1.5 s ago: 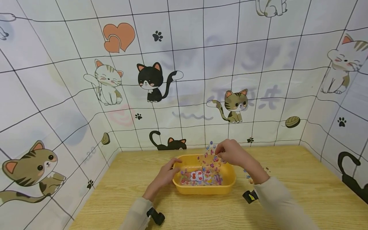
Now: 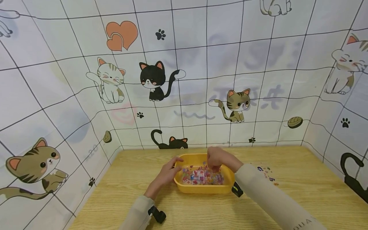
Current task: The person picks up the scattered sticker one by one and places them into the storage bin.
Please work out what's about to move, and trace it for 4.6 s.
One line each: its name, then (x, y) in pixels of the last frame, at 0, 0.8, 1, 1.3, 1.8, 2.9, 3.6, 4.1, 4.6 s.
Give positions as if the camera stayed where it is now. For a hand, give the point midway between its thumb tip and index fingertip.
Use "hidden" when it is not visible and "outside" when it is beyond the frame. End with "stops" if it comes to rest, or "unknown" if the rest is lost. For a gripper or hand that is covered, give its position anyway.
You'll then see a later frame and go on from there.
right hand: (215, 167) (213, 173) (212, 173) (213, 173) (212, 170) (247, 160) (266, 170) (266, 174) unknown

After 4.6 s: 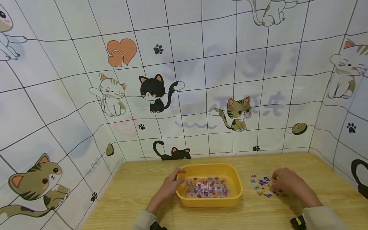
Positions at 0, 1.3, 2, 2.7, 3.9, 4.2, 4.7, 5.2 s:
clear sticker sheet with purple and yellow stickers: (266, 186) (267, 186) (268, 184) (269, 182) (269, 173) (269, 169) (265, 162) (260, 163)

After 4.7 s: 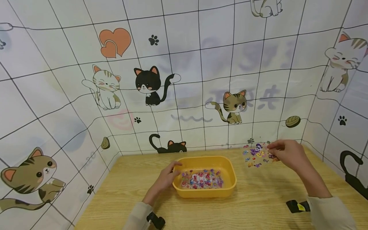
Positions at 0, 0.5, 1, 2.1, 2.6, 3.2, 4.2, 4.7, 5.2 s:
clear sticker sheet with purple and yellow stickers: (259, 155) (254, 156) (248, 155) (220, 160) (208, 167) (202, 173) (199, 175) (202, 177) (202, 178)
right hand: (272, 150) (266, 151) (259, 150) (229, 153) (215, 159) (206, 163) (207, 164) (214, 170) (216, 174)

